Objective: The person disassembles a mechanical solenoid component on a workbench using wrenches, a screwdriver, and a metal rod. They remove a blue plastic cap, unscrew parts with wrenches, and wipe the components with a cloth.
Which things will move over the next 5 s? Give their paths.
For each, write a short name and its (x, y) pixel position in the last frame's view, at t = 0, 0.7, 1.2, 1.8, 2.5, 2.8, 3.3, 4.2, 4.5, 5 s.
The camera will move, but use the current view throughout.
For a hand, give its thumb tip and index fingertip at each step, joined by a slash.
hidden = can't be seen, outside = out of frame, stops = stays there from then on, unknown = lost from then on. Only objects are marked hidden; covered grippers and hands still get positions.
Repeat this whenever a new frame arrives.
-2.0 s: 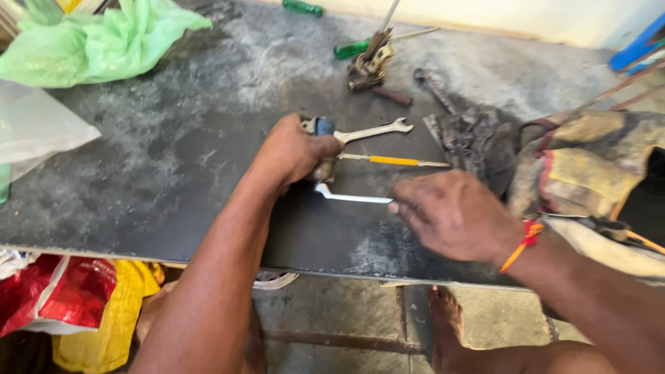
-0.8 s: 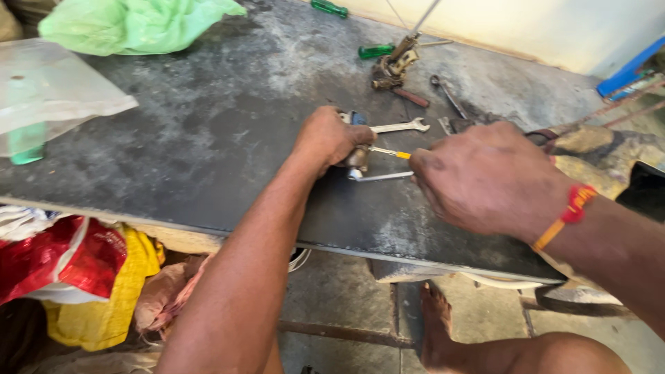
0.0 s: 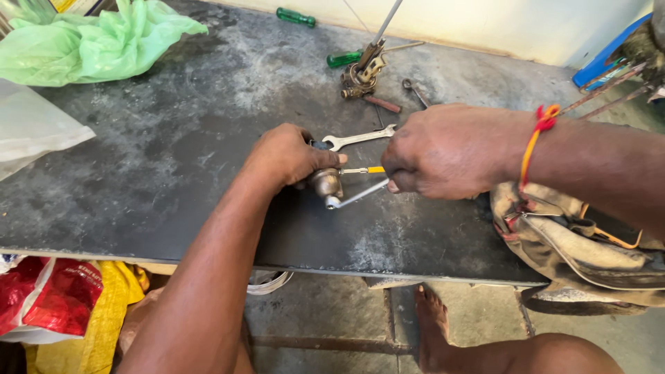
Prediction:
metal solenoid valve with blue coil: (323, 171) (320, 200) (319, 202) (319, 205) (302, 179) (319, 168) (320, 166) (368, 154) (363, 148) (345, 155)
shiny silver ring spanner: (378, 186) (360, 206) (377, 190) (385, 184) (393, 199) (398, 165) (502, 159) stops
thin screwdriver rod with yellow sleeve: (376, 169) (365, 161) (367, 157) (367, 157) (346, 116) (352, 88) (437, 92) (365, 110) (365, 110) (368, 132)
left hand: (342, 160)/(312, 154) (338, 179)/(324, 178) (336, 175)/(326, 176) (335, 177)/(322, 181) (309, 141)/(300, 153) (311, 123)/(303, 142) (314, 109)/(318, 92) (355, 117)/(349, 123) (342, 108)/(360, 129) (339, 111)/(348, 128)
right hand: (393, 188)/(406, 182) (397, 196)/(394, 183) (394, 200)/(403, 181) (401, 206)/(401, 189) (405, 212)/(402, 196) (396, 189)/(400, 169) (408, 118)/(402, 123) (367, 185)/(377, 150) (365, 185)/(375, 143) (338, 191)/(354, 160)

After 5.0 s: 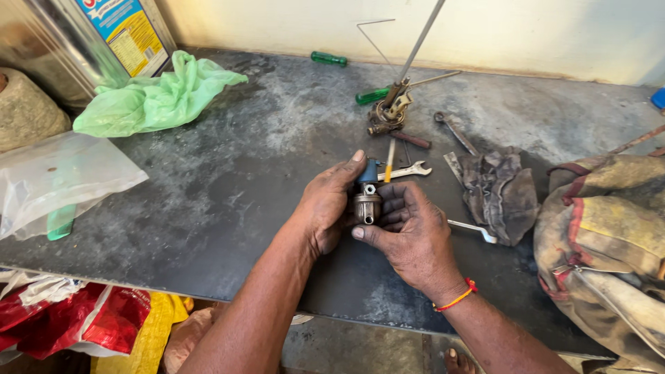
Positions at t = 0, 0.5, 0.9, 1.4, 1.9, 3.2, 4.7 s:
metal solenoid valve with blue coil: (367, 193) (356, 197) (358, 203) (374, 215) (380, 207) (386, 181) (399, 204)
thin screwdriver rod with yellow sleeve: (389, 171) (404, 177) (397, 179) (391, 192) (391, 196) (384, 171) (384, 171)
dirty grey cloth: (500, 194) (500, 194) (500, 194) (500, 194) (500, 194) (459, 176) (397, 174)
left hand: (359, 151)/(372, 165) (348, 157)/(363, 167) (349, 160)/(362, 175) (388, 177)/(386, 168) (393, 171)/(388, 161) (415, 208)/(380, 125) (411, 231)/(388, 142)
right hand: (357, 231)/(376, 198) (346, 238)/(367, 204) (351, 244)/(369, 205) (389, 219)/(411, 219) (394, 207)/(416, 210) (483, 163)/(497, 137) (412, 195)/(399, 162)

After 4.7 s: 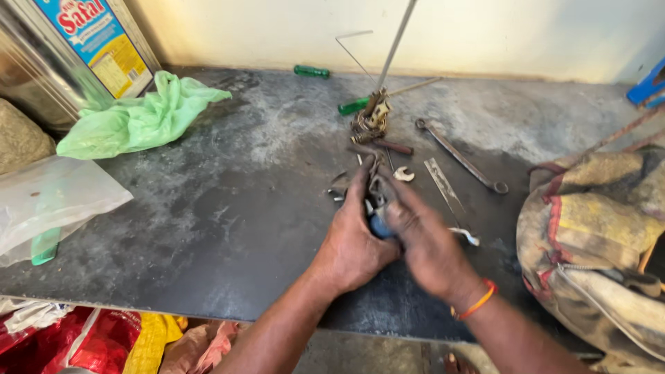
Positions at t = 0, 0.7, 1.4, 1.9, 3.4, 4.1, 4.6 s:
metal solenoid valve with blue coil: (379, 216) (360, 225) (338, 217) (368, 238) (345, 203) stops
dirty grey cloth: (372, 187) (417, 189) (364, 190) (388, 182) (495, 184) stops
reddish-brown sandpaper roll: (394, 148) (394, 148) (394, 148) (394, 148) (399, 161) (357, 180) (352, 188)
left hand: (393, 242)/(364, 156) (354, 179)/(365, 160) (315, 172)/(362, 176) (353, 184)/(386, 193) (369, 211)/(346, 170) (371, 211)/(352, 177) (373, 209)/(350, 177)
right hand: (389, 207)/(376, 174) (448, 176)/(438, 153) (348, 267)/(359, 194) (400, 188)/(391, 160) (403, 170)/(404, 161) (371, 178)/(377, 171) (365, 198)/(372, 187)

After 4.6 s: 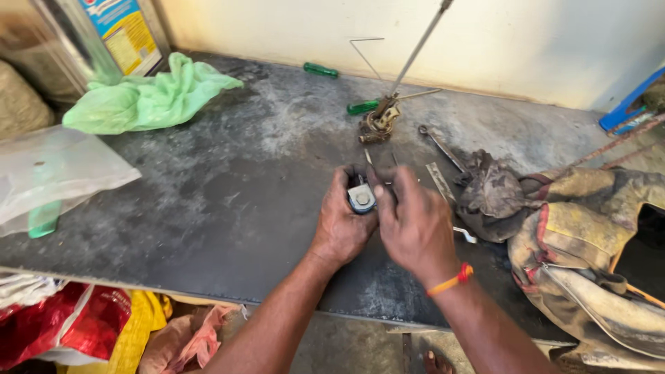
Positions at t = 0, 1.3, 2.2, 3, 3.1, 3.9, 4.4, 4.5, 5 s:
metal solenoid valve with blue coil: (361, 198) (362, 196) (366, 208) (369, 211) (372, 215) (365, 210) stops
reddish-brown sandpaper roll: (374, 181) (377, 173) (415, 196) (391, 227) (392, 218) (395, 228) (388, 225) stops
left hand: (382, 205)/(362, 174) (382, 206)/(363, 173) (380, 215)/(367, 180) (387, 210)/(371, 183) (389, 218)/(375, 188) (381, 209)/(368, 182) stops
right hand: (381, 192)/(387, 183) (393, 182)/(397, 170) (421, 193)/(416, 194) (389, 200)/(389, 198) (387, 196)/(388, 194) (392, 199)/(391, 198) (385, 199)/(387, 197) stops

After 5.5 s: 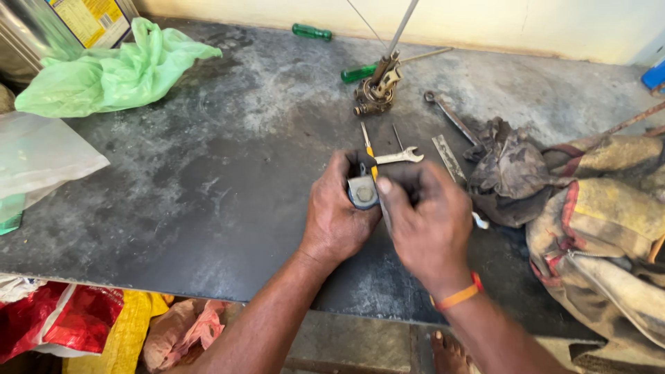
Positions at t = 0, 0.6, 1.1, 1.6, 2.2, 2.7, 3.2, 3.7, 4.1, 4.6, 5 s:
metal solenoid valve with blue coil: (362, 192) (362, 193) (362, 192) (356, 185) (360, 194) (353, 212) (364, 215) (317, 210) (312, 206) (320, 191) (322, 192)
reddish-brown sandpaper roll: (386, 210) (382, 203) (385, 209) (407, 186) (382, 206) (430, 204) (395, 208) (385, 217) (369, 223) (369, 212) (358, 204)
left hand: (379, 187)/(363, 159) (378, 187)/(360, 158) (382, 189)/(359, 159) (381, 190)/(357, 157) (379, 192)/(360, 161) (360, 161)/(373, 181) (355, 158)/(400, 182) (335, 196)/(329, 195) (322, 176)/(310, 185) (335, 169)/(325, 181) (334, 173)/(323, 180)
right hand: (382, 176)/(388, 179) (374, 169)/(379, 166) (378, 173)/(386, 176) (401, 162)/(406, 162) (382, 178)/(387, 176) (431, 180)/(432, 168) (391, 190)/(392, 196) (376, 201)/(369, 198) (363, 208)/(367, 201) (365, 191)/(366, 192) (345, 194)/(355, 192)

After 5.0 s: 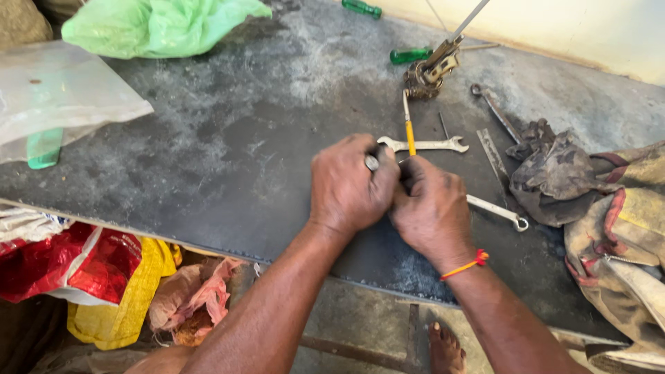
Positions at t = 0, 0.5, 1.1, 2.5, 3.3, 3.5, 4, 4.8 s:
metal solenoid valve with blue coil: (372, 169) (366, 168) (370, 173) (363, 170) (362, 165) (366, 181) stops
reddish-brown sandpaper roll: (401, 187) (394, 185) (396, 184) (442, 188) (390, 195) (410, 184) (420, 190) (388, 190)
left hand: (389, 151)/(374, 158) (387, 146)/(372, 160) (389, 153)/(376, 159) (379, 142)/(363, 157) (376, 136)/(361, 154) (365, 142)/(367, 160) (351, 140)/(357, 135) (345, 134)/(352, 134)
right hand: (389, 175)/(398, 175) (390, 176)/(403, 179) (389, 176)/(399, 177) (442, 168)/(433, 163) (393, 185)/(405, 184) (411, 168)/(412, 167) (423, 171)/(416, 169) (391, 172)/(390, 170)

